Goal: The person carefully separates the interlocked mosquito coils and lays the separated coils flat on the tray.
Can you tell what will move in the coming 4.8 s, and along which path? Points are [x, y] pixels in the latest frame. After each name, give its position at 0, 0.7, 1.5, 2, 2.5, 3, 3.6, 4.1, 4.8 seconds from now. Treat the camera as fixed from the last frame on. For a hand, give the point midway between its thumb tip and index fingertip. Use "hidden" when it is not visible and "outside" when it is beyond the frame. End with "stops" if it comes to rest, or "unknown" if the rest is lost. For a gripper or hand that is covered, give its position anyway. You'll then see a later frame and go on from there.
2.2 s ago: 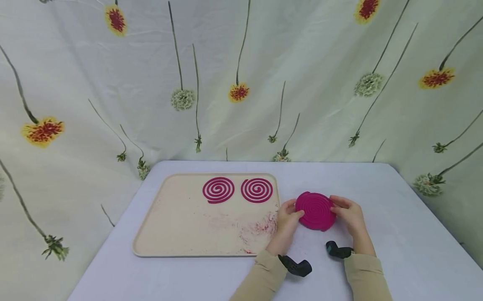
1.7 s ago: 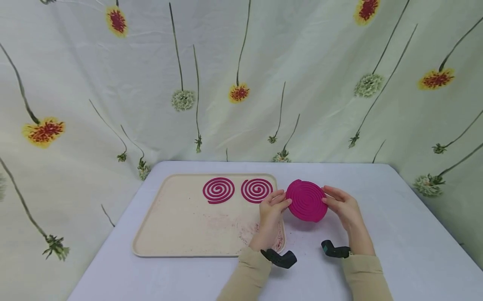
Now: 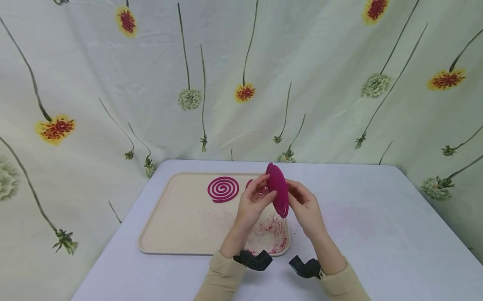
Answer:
magenta spiral mosquito coil: [277, 190] [277, 189] [279, 189] [279, 190] [280, 191] [282, 195] [285, 198] stops
magenta spiral mosquito coil: [278, 190] [278, 189] [279, 189] [280, 190] [282, 191] [283, 195] [286, 198] stops
left hand: [262, 183] [263, 186] [266, 190] [267, 190] [269, 193] [272, 198] [275, 201] stops

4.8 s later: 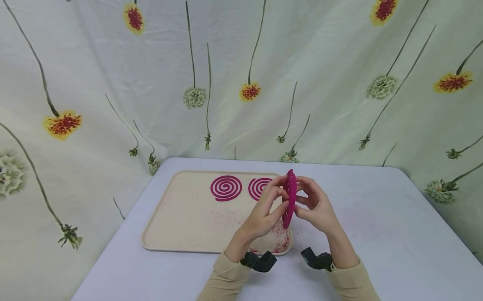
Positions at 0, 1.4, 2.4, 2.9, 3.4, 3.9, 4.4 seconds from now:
magenta spiral mosquito coil: [289, 198] [277, 196] [269, 212] [273, 203] [269, 211] [270, 207] [270, 205]
magenta spiral mosquito coil: [291, 198] [297, 196] [295, 210] [293, 201] [297, 210] [298, 205] [297, 204]
left hand: [279, 202] [255, 189] [252, 203] [253, 196] [253, 199] [254, 196] [253, 193]
right hand: [282, 193] [294, 185] [293, 206] [291, 198] [294, 203] [295, 199] [295, 197]

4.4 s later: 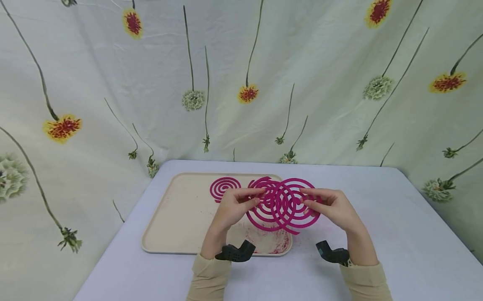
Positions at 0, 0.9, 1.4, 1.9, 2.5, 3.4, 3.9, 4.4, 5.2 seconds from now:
magenta spiral mosquito coil: [269, 206] [274, 172] [270, 194] [271, 198] [270, 200] [267, 201] [267, 173] [267, 175] [273, 191]
magenta spiral mosquito coil: [296, 204] [301, 172] [296, 192] [294, 201] [293, 202] [298, 202] [300, 175] [300, 177] [305, 194]
left hand: [252, 194] [257, 179] [256, 188] [258, 192] [256, 193] [255, 192] [249, 175] [255, 178] [255, 190]
right hand: [294, 197] [296, 179] [293, 191] [291, 197] [290, 197] [294, 196] [295, 179] [296, 180] [300, 189]

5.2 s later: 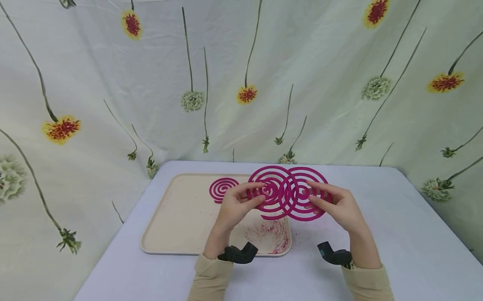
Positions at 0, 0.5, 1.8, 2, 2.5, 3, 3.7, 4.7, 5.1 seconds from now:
magenta spiral mosquito coil: [272, 191] [268, 169] [267, 193] [264, 186] [261, 176] [259, 174] [262, 200] [260, 175] [260, 174]
magenta spiral mosquito coil: [304, 194] [303, 175] [301, 201] [301, 194] [299, 182] [298, 179] [300, 201] [302, 177] [298, 182]
left hand: [254, 191] [262, 182] [251, 188] [248, 181] [244, 176] [241, 176] [249, 192] [247, 176] [244, 176]
right hand: [299, 189] [294, 181] [294, 193] [295, 185] [295, 179] [295, 180] [295, 194] [297, 180] [288, 185]

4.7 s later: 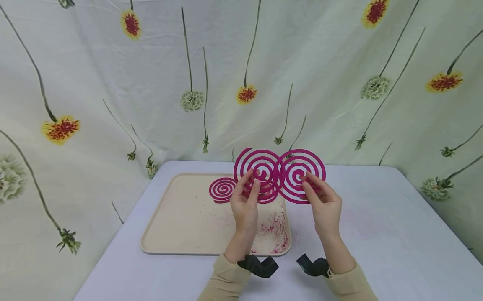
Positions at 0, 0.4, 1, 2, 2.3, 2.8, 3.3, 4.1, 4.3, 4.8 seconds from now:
magenta spiral mosquito coil: [260, 175] [259, 174] [259, 171] [266, 187] [272, 180] [262, 179] [263, 201] [258, 188] [258, 187] [253, 187]
magenta spiral mosquito coil: [301, 176] [298, 181] [298, 181] [306, 188] [313, 177] [303, 178] [304, 208] [302, 179] stops
left hand: [246, 176] [244, 176] [249, 176] [252, 182] [254, 177] [239, 174] [247, 185] [235, 178] [235, 177] [231, 174]
right hand: [296, 180] [288, 184] [290, 181] [299, 181] [307, 174] [303, 176] [295, 202] [298, 177] [302, 175] [310, 176]

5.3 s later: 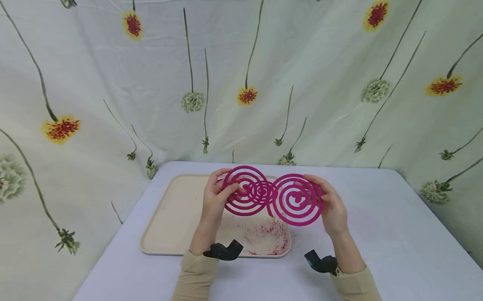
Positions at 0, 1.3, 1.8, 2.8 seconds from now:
magenta spiral mosquito coil: [245, 191] [226, 201] [223, 213] hidden
magenta spiral mosquito coil: [297, 200] [269, 208] [266, 218] hidden
left hand: [225, 176] [209, 187] [209, 197] unknown
right hand: [302, 185] [276, 200] [269, 208] unknown

